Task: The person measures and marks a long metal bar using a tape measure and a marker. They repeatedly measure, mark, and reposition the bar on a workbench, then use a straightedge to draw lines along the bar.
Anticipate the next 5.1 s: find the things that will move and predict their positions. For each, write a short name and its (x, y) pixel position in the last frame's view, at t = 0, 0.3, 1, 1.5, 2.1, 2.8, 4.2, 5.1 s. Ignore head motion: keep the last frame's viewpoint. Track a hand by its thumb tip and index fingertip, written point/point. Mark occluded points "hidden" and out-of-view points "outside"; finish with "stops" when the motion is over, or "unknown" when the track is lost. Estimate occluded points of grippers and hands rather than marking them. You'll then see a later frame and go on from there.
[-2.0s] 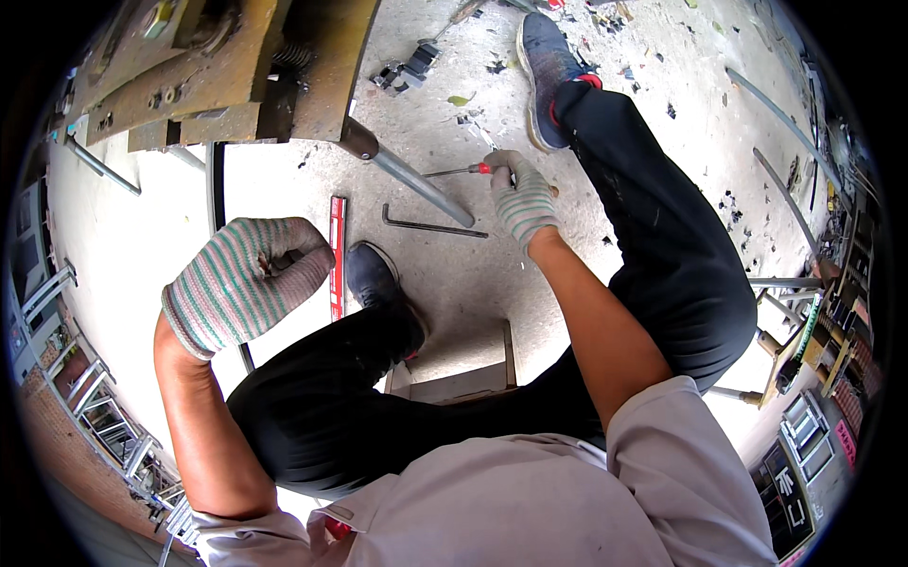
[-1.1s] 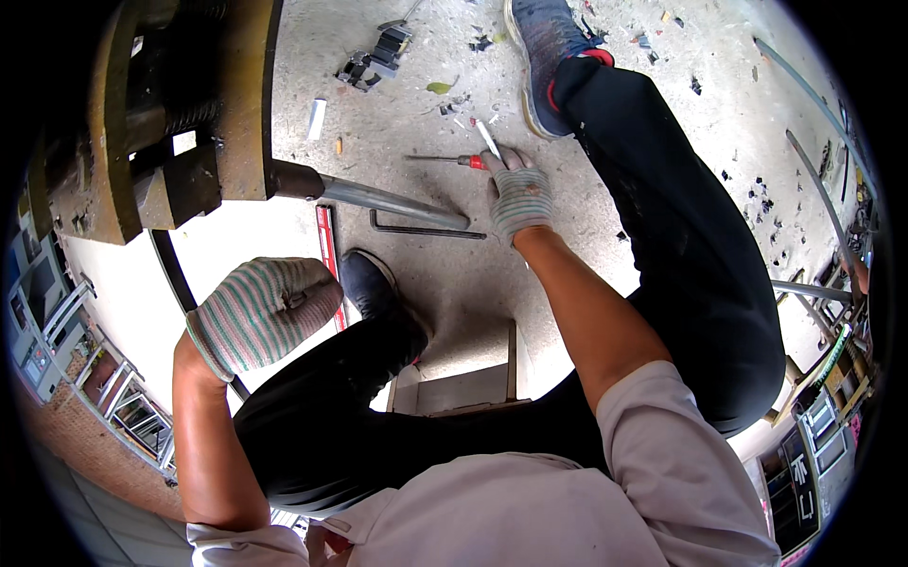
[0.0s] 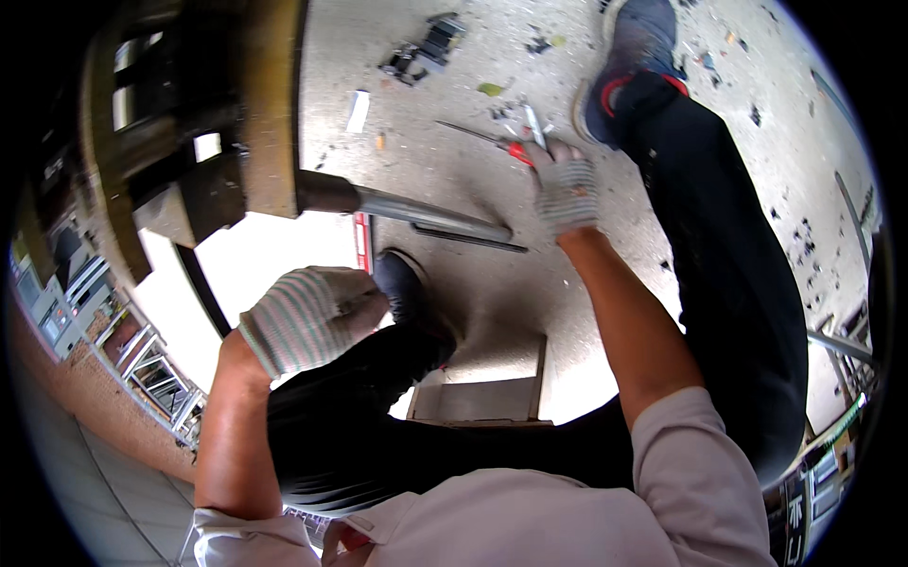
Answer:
white marker with blue end: (536, 129) (545, 130) (539, 133) (542, 140) (542, 143) (541, 150) (554, 144) (633, 212)
small dark metal offcut: (407, 71) (407, 71) (407, 71) (407, 71) (407, 71) (407, 66) (418, 89) (379, 255)
left hand: (386, 305)/(381, 298) (382, 304)/(377, 299) (458, 246)/(462, 238) (483, 238)/(492, 230) (462, 188)/(469, 179) (414, 97)/(412, 78) (426, 83)/(411, 88) (347, 232)/(378, 227)
right hand: (539, 170)/(532, 141) (539, 171)/(532, 142) (542, 175)/(533, 151) (543, 177)/(536, 151) (543, 178)/(536, 152) (542, 181)/(536, 155) (549, 174)/(542, 150) (582, 264)/(588, 217)

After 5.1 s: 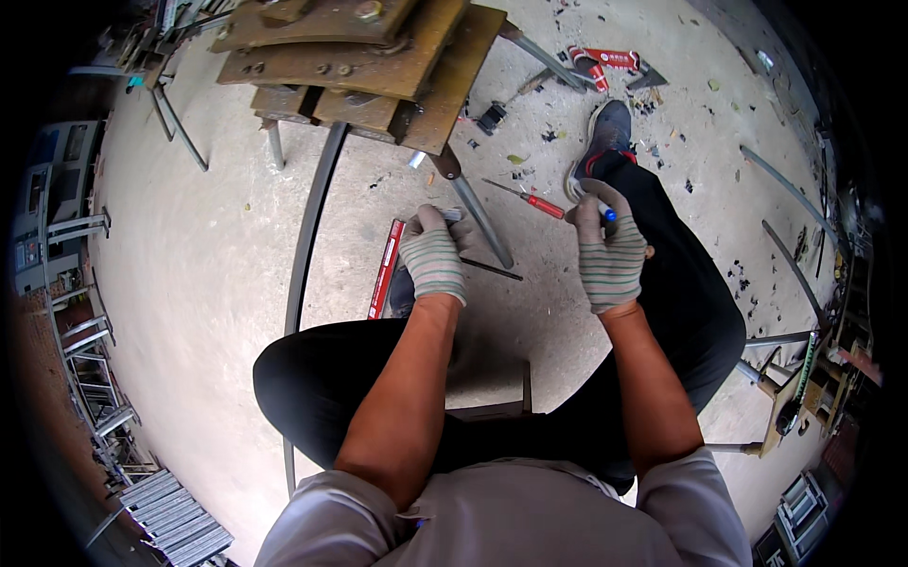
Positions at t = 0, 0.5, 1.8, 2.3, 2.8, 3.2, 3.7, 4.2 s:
white marker with blue end: (603, 211) (584, 198) (512, 222) (545, 277) (566, 317) stops
long dark gray metal bar: (298, 283) (298, 283) (298, 283) (307, 270) (312, 273) (269, 342) (325, 369) (372, 388)
left hand: (428, 200)/(445, 207) (480, 272)/(471, 256) (484, 260)/(475, 257) (313, 211)/(301, 201) (339, 210)/(324, 222) (266, 324)/(254, 328) (319, 414)/(270, 387) (391, 436)/(333, 401)
right hand: (585, 200)/(585, 186) (678, 131)/(593, 175) (522, 170)/(513, 204) (552, 201)/(565, 211) (550, 220)/(556, 218) (531, 233)/(530, 228) (306, 398)/(316, 360) (391, 414)/(393, 383)

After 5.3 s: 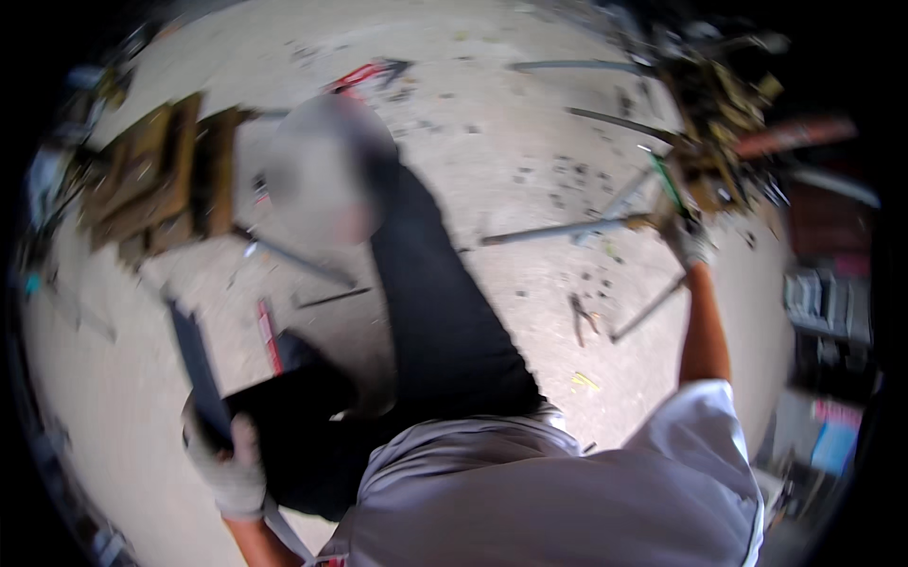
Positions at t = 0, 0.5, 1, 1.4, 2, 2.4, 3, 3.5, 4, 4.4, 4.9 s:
long dark gray metal bar: (216, 422) (234, 420) (209, 443) (199, 452) (199, 452) (231, 430) (236, 427) (235, 426) (234, 423) (228, 423) (226, 422)
black tape measure with green blade: (687, 220) (711, 211) (472, 284) (278, 434) (237, 494) (218, 493) (215, 484) (218, 481) stops
left hand: (235, 417)/(200, 393) (267, 409)/(219, 387) (241, 428)/(177, 413) (304, 477)/(228, 440) (244, 486)/(186, 453) (252, 491)/(211, 447) (246, 481)/(204, 440) (246, 475)/(204, 437) (248, 465)/(204, 437) stops
right hand: (691, 214)/(697, 212) (687, 211)/(697, 208) (485, 279)/(479, 224) (261, 477)/(240, 378) (223, 404)/(207, 315) (165, 238)/(175, 232) (164, 266)/(181, 264) (167, 263)/(186, 260) (174, 257)/(190, 256) (171, 256)/(183, 262) (170, 258)/(183, 261)

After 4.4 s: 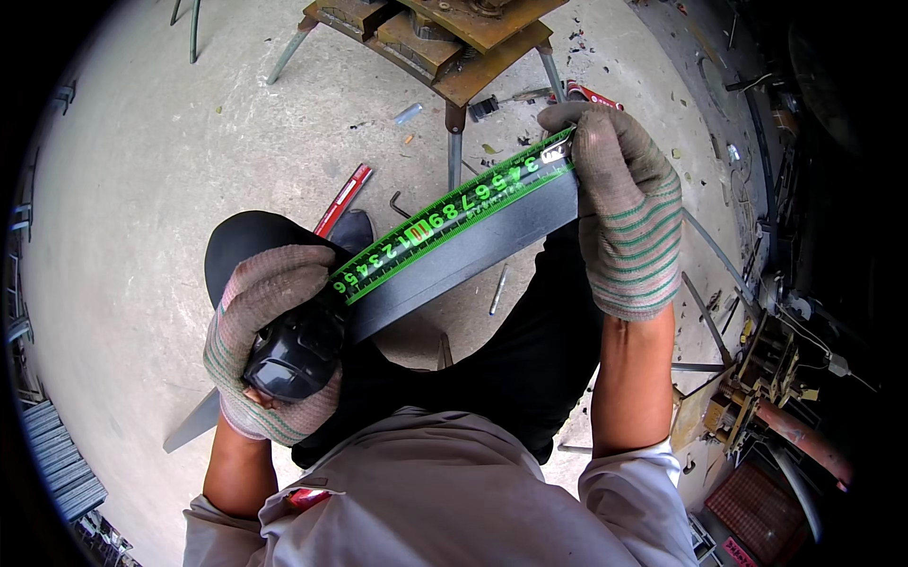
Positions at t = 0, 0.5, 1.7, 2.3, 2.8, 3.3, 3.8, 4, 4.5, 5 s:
long dark gray metal bar: (390, 299) (393, 298) (393, 296) (396, 295) (396, 294) (391, 295) (411, 270) (411, 270) (411, 270) (357, 281)
black tape measure with green blade: (295, 353) (298, 352) (299, 351) (300, 350) (300, 349) (298, 350) (330, 349) (384, 368) (512, 373) (718, 392)
left hand: (329, 346)/(319, 285) (332, 345)/(320, 286) (333, 342)/(319, 285) (333, 346)/(317, 283) (334, 342)/(319, 281) (328, 341)/(316, 284) (369, 342)/(357, 276) (426, 364)/(425, 295) (535, 399)/(572, 328) (354, 296)/(319, 216)
right hand: (588, 116)/(550, 118) (586, 115)/(549, 117) (579, 121)/(547, 119) (579, 119)/(547, 121) (576, 121)/(549, 124) (574, 118)/(542, 121) (663, 116)/(613, 97) (703, 206)/(650, 169) (519, 410)/(568, 291) (697, 374)/(725, 383)

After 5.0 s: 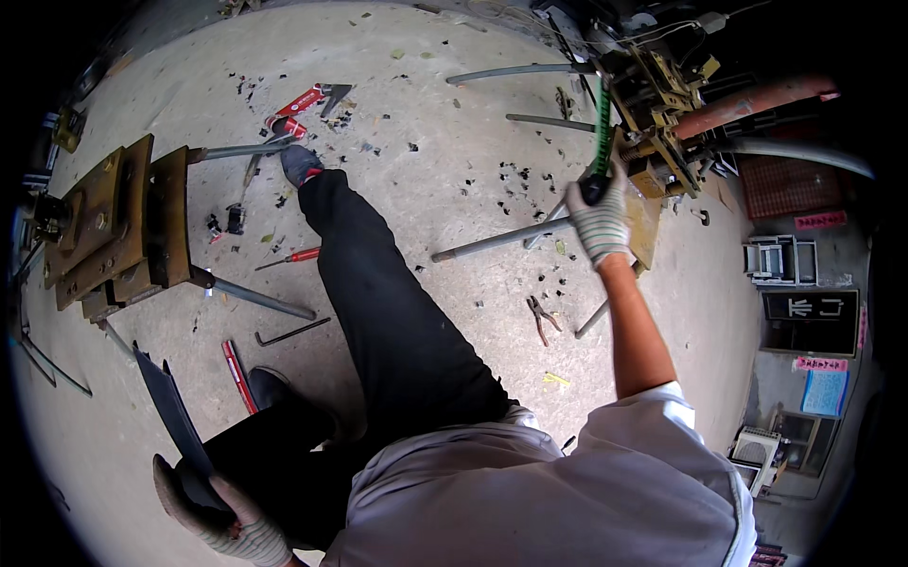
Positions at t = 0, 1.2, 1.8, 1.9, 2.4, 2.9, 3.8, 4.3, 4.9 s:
long dark gray metal bar: (203, 468) (173, 484) (201, 489) (205, 489) (244, 481) (255, 489) stops
long metal bar with red label film: (243, 383) (243, 383) (243, 383) (243, 383) (243, 383) (243, 383) (257, 458) (227, 502) (218, 499)
black tape measure with green blade: (594, 187) (604, 253) (604, 253) (604, 253) hidden hidden hidden hidden hidden
left hand: (209, 475)/(160, 464) (169, 478)/(163, 483) (183, 454)/(190, 457) (192, 449)/(196, 455) (228, 429)/(220, 433) (257, 419)/(243, 420) (275, 435)/(269, 433) (248, 482)/(241, 475) (273, 506)/(271, 507)
right hand: (572, 189)/(609, 162) (427, 184)/(423, 160) (369, 213)/(362, 201) (374, 210)/(367, 199) (382, 197)/(379, 189) (375, 190)/(377, 186) (360, 203)/(354, 197) (194, 396)/(213, 383) (180, 405)/(200, 408)

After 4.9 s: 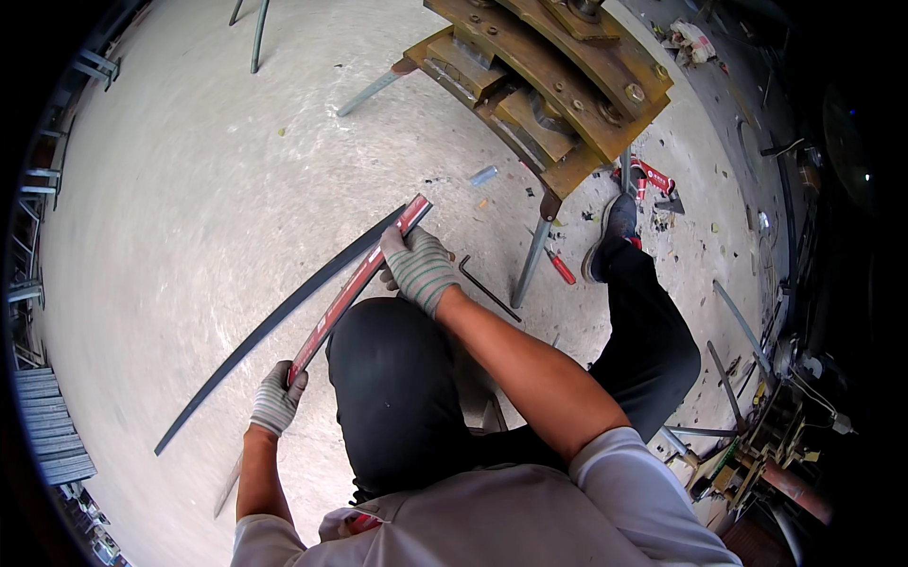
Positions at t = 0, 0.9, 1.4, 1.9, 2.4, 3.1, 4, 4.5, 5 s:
long metal bar with red label film: (315, 340) (363, 299) (369, 292) (373, 291) (377, 287) (367, 278) (366, 265) (360, 259) (353, 260)
left hand: (309, 372)/(299, 365) (344, 345)/(326, 331) (347, 348)/(328, 335) (349, 357)/(330, 340) (352, 358)/(332, 339) (338, 342)/(319, 322) (338, 328)/(320, 306) (328, 320)/(311, 296) (317, 324)/(301, 292)
right hand: (385, 225)/(389, 247) (478, 138)/(461, 169) (478, 140)/(464, 166) (481, 139)/(467, 171) stops

